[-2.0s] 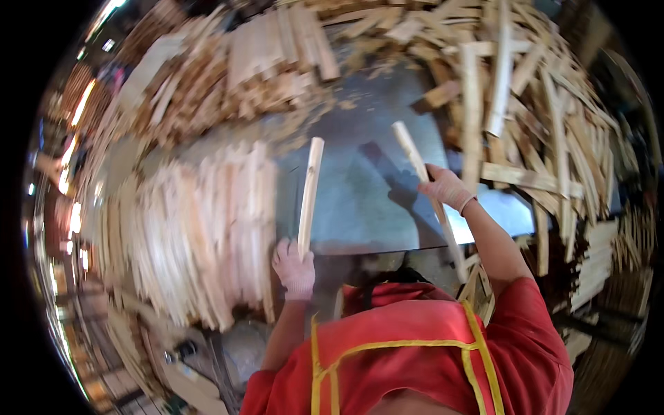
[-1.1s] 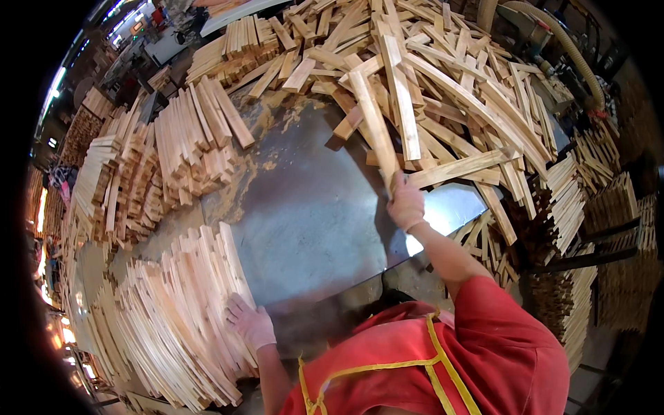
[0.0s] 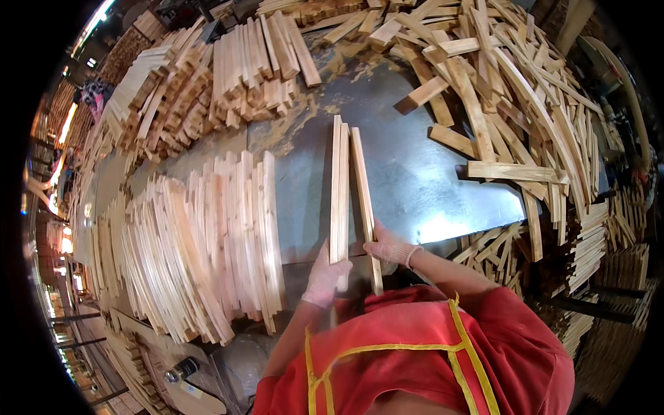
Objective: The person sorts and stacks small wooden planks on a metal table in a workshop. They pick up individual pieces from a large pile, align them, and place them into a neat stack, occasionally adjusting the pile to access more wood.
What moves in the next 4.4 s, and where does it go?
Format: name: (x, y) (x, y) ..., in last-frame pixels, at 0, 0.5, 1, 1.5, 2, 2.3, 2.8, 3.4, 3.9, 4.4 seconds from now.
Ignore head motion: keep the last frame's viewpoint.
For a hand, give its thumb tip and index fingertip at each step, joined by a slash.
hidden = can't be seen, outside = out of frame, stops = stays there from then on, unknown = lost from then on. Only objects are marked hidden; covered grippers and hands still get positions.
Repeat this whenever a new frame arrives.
tan wooden plank: (336, 197) (277, 228) hidden hidden hidden hidden hidden hidden hidden hidden
pale wooden plank: (365, 205) (286, 228) hidden hidden hidden hidden hidden hidden hidden hidden
yellowish wooden plank: (517, 173) (517, 173) (491, 188) (432, 175) (367, 201) (315, 201) (305, 223) hidden hidden hidden
long pale wooden plank: hidden (533, 106) (533, 106) (517, 106) (373, 206) (322, 200) (313, 225) hidden hidden hidden
knotty wooden plank: (472, 109) (472, 109) (472, 109) (472, 109) (472, 109) (472, 109) (472, 109) (480, 125) (485, 141) (439, 148)
wide pale wooden plank: hidden hidden hidden hidden hidden hidden (546, 100) (546, 100) (516, 133) (411, 193)
left hand: (350, 265)/(343, 242) (337, 274)/(315, 243) (417, 238)/(415, 203) (414, 238)/(402, 227) (375, 239)/(363, 219) (334, 258)/(314, 243) (363, 263)/(345, 238) (478, 153)/(460, 140) (489, 173)/(477, 159) (395, 221)/(389, 211)
right hand: (362, 247)/(367, 223) (328, 231)/(326, 214) (466, 195)/(463, 175) (511, 178)/(513, 160) (376, 247)/(363, 233) (322, 230)/(323, 223) (466, 171)/(469, 159) (574, 145)/(576, 143) (496, 203)/(489, 178) (425, 206)/(435, 179)

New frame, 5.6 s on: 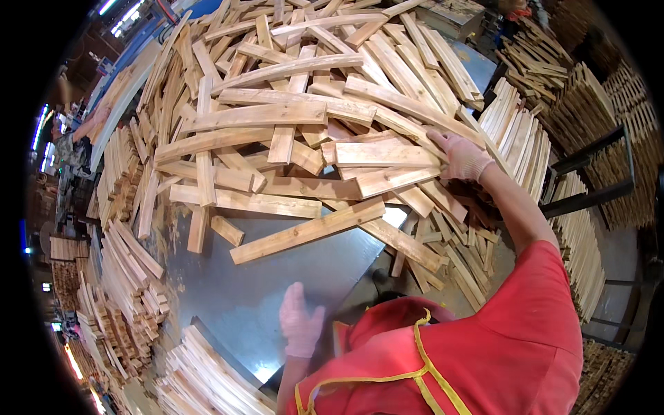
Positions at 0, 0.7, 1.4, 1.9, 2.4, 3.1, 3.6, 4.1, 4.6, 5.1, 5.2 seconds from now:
tan wooden plank: (405, 127) (310, 200) (252, 334) (222, 372) (225, 377) hidden hidden hidden hidden hidden hidden
light wooden plank: (245, 201) (294, 251) (254, 337) (225, 372) hidden hidden hidden hidden hidden hidden hidden
long wooden plank: hidden (246, 138) (246, 138) (223, 138) (248, 242) (226, 356) hidden hidden hidden hidden hidden
pinkish wooden plank: hidden hidden hidden hidden (418, 169) (418, 169) (378, 189) (270, 300) (239, 348) (244, 360) (244, 360)
brown wooden plank: hidden hidden hidden hidden (389, 166) (389, 166) (359, 178) (254, 297) (252, 334) hidden hidden
light wooden plank: hidden hidden hidden hidden hidden (315, 44) (315, 44) (315, 44) (315, 44) (209, 201) (212, 207)
left hand: (316, 312)/(293, 287) (336, 284)/(332, 273) (282, 367)/(285, 361) (263, 377)/(239, 378) (290, 325)/(267, 307) (255, 368)/(226, 363) (344, 317)/(320, 292) (291, 308)/(296, 297) (270, 374)/(247, 371) (295, 366)/(268, 361) (307, 362)/(279, 354)
right hand: (445, 178)/(434, 134) (321, 277)/(335, 237) (289, 376)/(287, 371) (266, 187)/(264, 146) (289, 347)/(290, 308) (418, 208)/(428, 180) (419, 195)/(395, 148) (268, 294)/(268, 265) (308, 352)/(307, 345) (211, 190)/(194, 160) (228, 179)/(203, 163)

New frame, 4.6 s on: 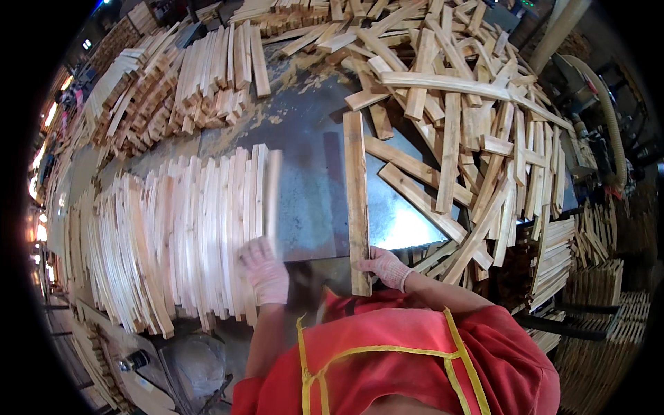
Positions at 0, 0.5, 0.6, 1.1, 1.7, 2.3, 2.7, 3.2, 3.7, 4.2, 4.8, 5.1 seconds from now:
pinkish wooden plank: (272, 213) (258, 228) (258, 228) (258, 228) hidden hidden hidden hidden hidden hidden hidden hidden
light wooden plank: (446, 84) (390, 93) (384, 98) (316, 185) (273, 218) (272, 224) hidden hidden hidden hidden hidden hidden
tan wooden plank: (537, 108) (537, 108) (537, 108) (465, 101) (411, 147) (363, 187) (308, 181) (199, 207) (142, 246) hidden hidden hidden
long tan wooden plank: hidden hidden hidden hidden (511, 98) (511, 98) (412, 135) (429, 167) (429, 167) (398, 153) (301, 185) (283, 212)
wide wooden plank: (420, 75) (420, 75) (420, 75) (420, 75) (420, 75) (420, 75) (420, 75) (420, 75) (420, 75) (420, 75) (400, 74) (367, 153)
left hand: (278, 260)/(262, 237) (319, 270)/(301, 244) (333, 275)/(319, 247) (340, 212)/(338, 208) (280, 277)/(261, 255) (341, 246)/(321, 217) (308, 254)/(313, 251) (222, 267)/(216, 266) (158, 281)/(138, 268) (338, 249)/(319, 215) (299, 287)/(282, 268) (296, 286)/(271, 269)
right hand: (355, 265)/(353, 259) (417, 91)/(423, 66) (426, 99)/(421, 73) (430, 149)/(439, 134) (436, 130)/(438, 124) (378, 190)/(383, 183) (420, 125)/(418, 120) (283, 242)/(283, 228) (379, 181)/(378, 184) (373, 185)/(375, 178) (385, 88)/(387, 91) (359, 199)/(356, 188)

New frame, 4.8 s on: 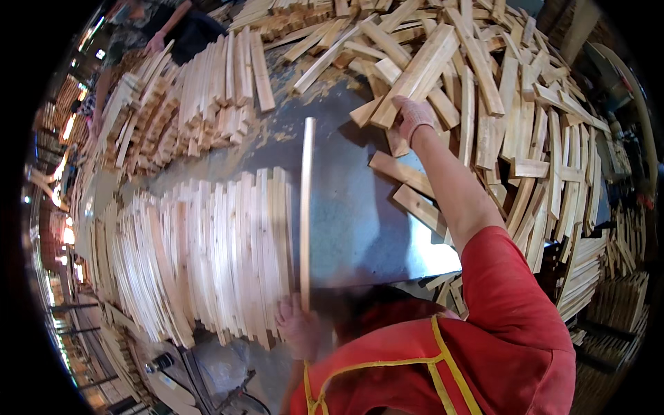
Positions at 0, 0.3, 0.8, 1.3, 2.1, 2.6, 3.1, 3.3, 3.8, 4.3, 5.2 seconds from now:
long tan wooden plank: (307, 213) (292, 239) (303, 255) (303, 255) hidden hidden hidden hidden hidden hidden hidden
wide wooden plank: (413, 76) (372, 181) (210, 277) (181, 275) hidden hidden hidden hidden hidden hidden hidden
pale wooden plank: hidden hidden hidden hidden (305, 212) (297, 260) hidden hidden hidden hidden hidden
long narrow wooden plank: (467, 124) (467, 124) (467, 124) (467, 124) (421, 214) (168, 270) (172, 296) (175, 303) stops
long tan wooden plank: hidden hidden hidden hidden hidden hidden (524, 147) (527, 165) (470, 221) (398, 256) (304, 273)
light wooden plank: hidden hidden hidden hidden hidden hidden (508, 127) (508, 127) (508, 127) (441, 180) (318, 271)
left hand: (310, 312)/(292, 294) (307, 311)/(282, 295) (233, 286)/(227, 281) (193, 296)/(181, 286) (309, 290)/(302, 268) (188, 299)/(177, 293) (192, 299)/(174, 288) (271, 303)/(256, 280) (391, 290)/(373, 252) (394, 290)/(377, 257) (292, 345)/(298, 337)
right hand: (397, 94)/(400, 96) (367, 231)/(366, 215) (354, 287)/(358, 255) (383, 271)/(390, 244) (409, 238)/(418, 221) (314, 287)/(317, 269) (382, 273)/(392, 252) (502, 192)/(514, 191) (421, 271)/(418, 261) (413, 187)/(428, 150) (384, 255)/(389, 229)

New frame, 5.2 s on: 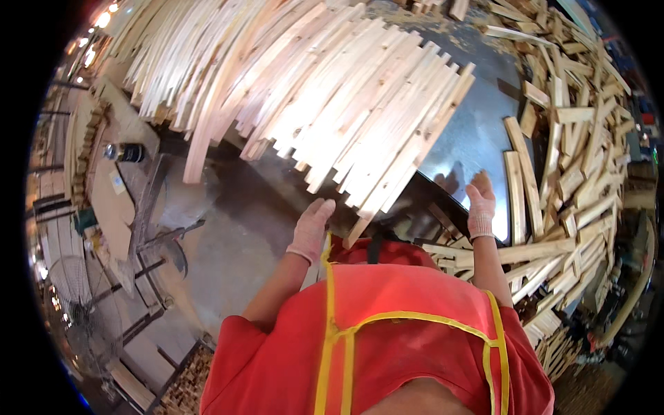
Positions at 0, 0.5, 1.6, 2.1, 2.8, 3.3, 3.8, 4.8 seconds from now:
light wooden plank: (536, 142) (486, 117) hidden hidden hidden hidden hidden hidden
tan wooden plank: (519, 254) (490, 252) (404, 109) (280, 59) (278, 58) hidden hidden hidden
bundle of wooden planks: hidden hidden hidden hidden (394, 128) (394, 128) (425, 126) (553, 18)
left hand: (329, 203)/(330, 202) (340, 145)/(348, 149) (409, 163)/(409, 132) (264, 84)/(263, 68) (258, 84)/(253, 60) (267, 171)/(248, 172) (374, 168)/(365, 154) (495, 21)/outside
right hand: (469, 185)/(480, 171) (523, 237)/(547, 246) (430, 195)/(428, 160) (448, 171)/(467, 152) (423, 160)/(426, 144) (424, 148)/(442, 140) (454, 138)/(457, 134) (573, 63)/(570, 52)

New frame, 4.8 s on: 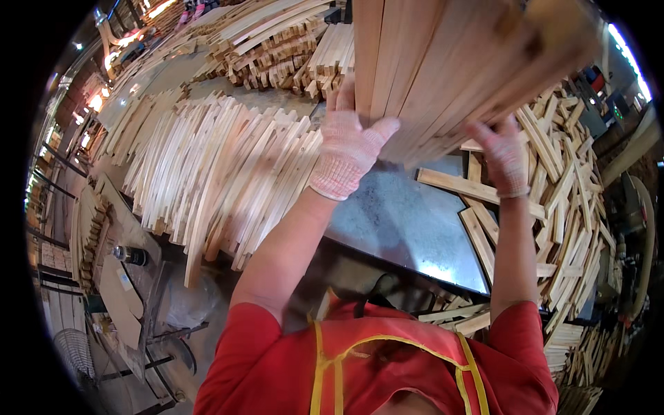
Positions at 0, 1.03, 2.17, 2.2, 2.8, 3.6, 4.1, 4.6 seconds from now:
bundle of wooden planks: (446, 78) (358, 217) (350, 202) (350, 202) (350, 202) (350, 202) (350, 202) hidden
bark-edged wooden plank: hidden (382, 234) (290, 187) (288, 187) (288, 186) hidden hidden hidden
orange-tinted wooden plank: hidden hidden (249, 200) (252, 200) (272, 200) (211, 211) (530, 235) (547, 380)
tan wooden plank: hidden hidden hidden hidden hidden hidden (517, 284) (538, 318)
left hand: (391, 117)/(364, 83) (292, 305)/(287, 295) (228, 255)/(243, 258) (231, 256)/(247, 259) (279, 229)/(284, 227) (223, 262)/(222, 248) (405, 260)/(410, 227) (472, 324)/(492, 291)
right hand: (470, 116)/(471, 102) (383, 249)/(390, 233) (287, 217)/(291, 207) (285, 218)/(289, 207) (284, 219)/(296, 209) (237, 225)/(238, 218) (485, 292)/(498, 261) (518, 382)/(522, 382)

